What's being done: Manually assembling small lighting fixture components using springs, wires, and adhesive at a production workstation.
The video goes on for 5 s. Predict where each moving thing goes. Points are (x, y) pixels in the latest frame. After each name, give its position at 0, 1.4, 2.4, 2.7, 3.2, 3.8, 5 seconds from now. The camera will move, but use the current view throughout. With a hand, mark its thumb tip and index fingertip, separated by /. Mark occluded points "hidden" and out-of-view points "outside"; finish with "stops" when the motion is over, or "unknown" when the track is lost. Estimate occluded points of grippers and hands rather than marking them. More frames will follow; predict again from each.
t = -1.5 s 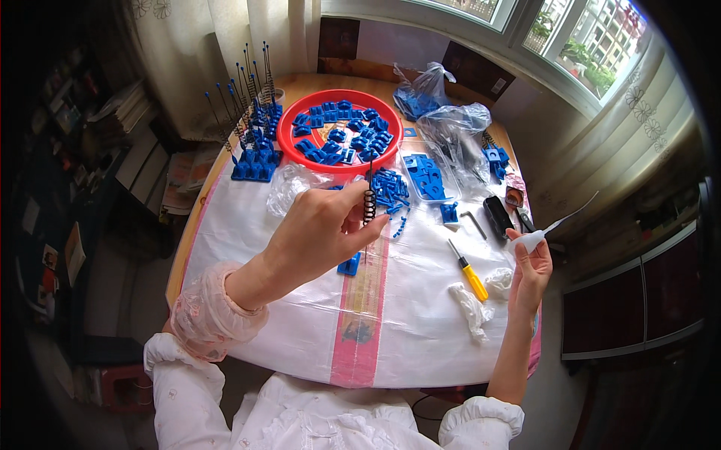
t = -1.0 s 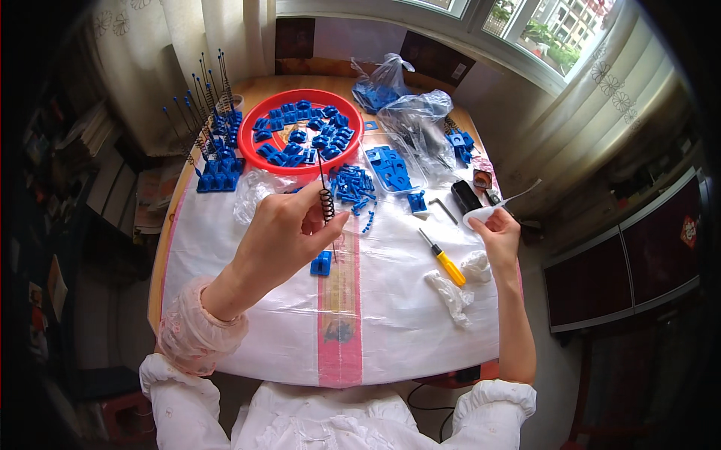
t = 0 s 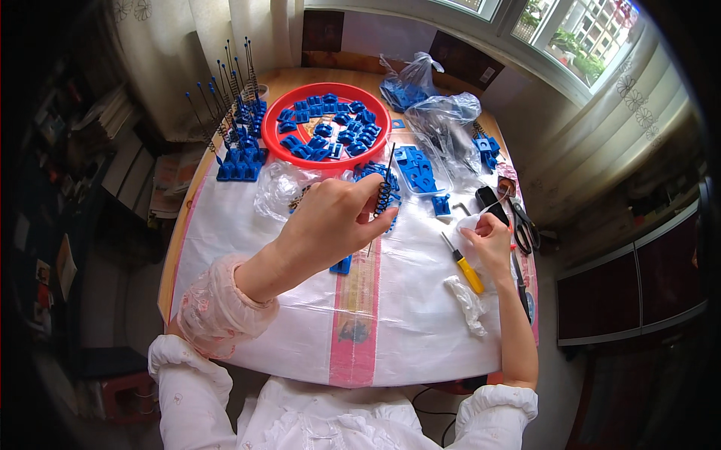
black coiled spring wire: (383, 198) (408, 202) (460, 188) (465, 186) (480, 191) (469, 216) (439, 228)
left hand: (390, 213)/(374, 205) (416, 218)/(387, 212) (385, 232)/(381, 226) (379, 219)/(375, 215) (382, 273)/(389, 270) stops
right hand: (466, 229)/(474, 224) (401, 228)/(400, 227) (439, 214)/(444, 214) (444, 211)/(448, 210) (451, 218)/(455, 211) (439, 236)/(445, 229) (407, 251)/(414, 243)

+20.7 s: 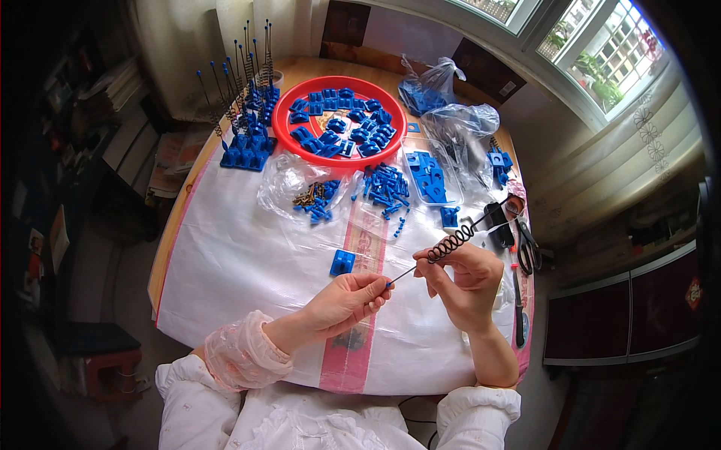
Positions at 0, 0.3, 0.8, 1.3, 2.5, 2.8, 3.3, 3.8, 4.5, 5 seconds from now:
right hand: (422, 264)/(420, 258) (419, 265)/(421, 261) (420, 266)/(419, 259) (414, 269)/(415, 262) (409, 271)/(416, 266) (419, 268)/(423, 265) stops

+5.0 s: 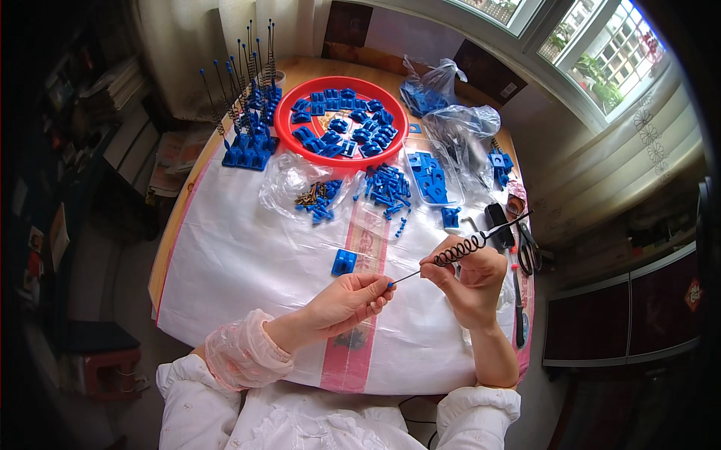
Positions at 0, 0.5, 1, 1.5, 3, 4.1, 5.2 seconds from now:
black coiled spring wire: (458, 250) (457, 252) (453, 255) (448, 257) (426, 253) (417, 253) (416, 256)
left hand: (383, 281)/(394, 287) (383, 281)/(393, 287) (381, 279)/(394, 287) (382, 280)/(394, 287) (367, 271)/(389, 280) stops
right hand: (421, 267)/(425, 267) (420, 269)/(423, 266) (415, 272)/(423, 271) (413, 272)/(417, 267) (409, 267)/(409, 262) (405, 264)/(404, 264) (403, 266)/(402, 262)

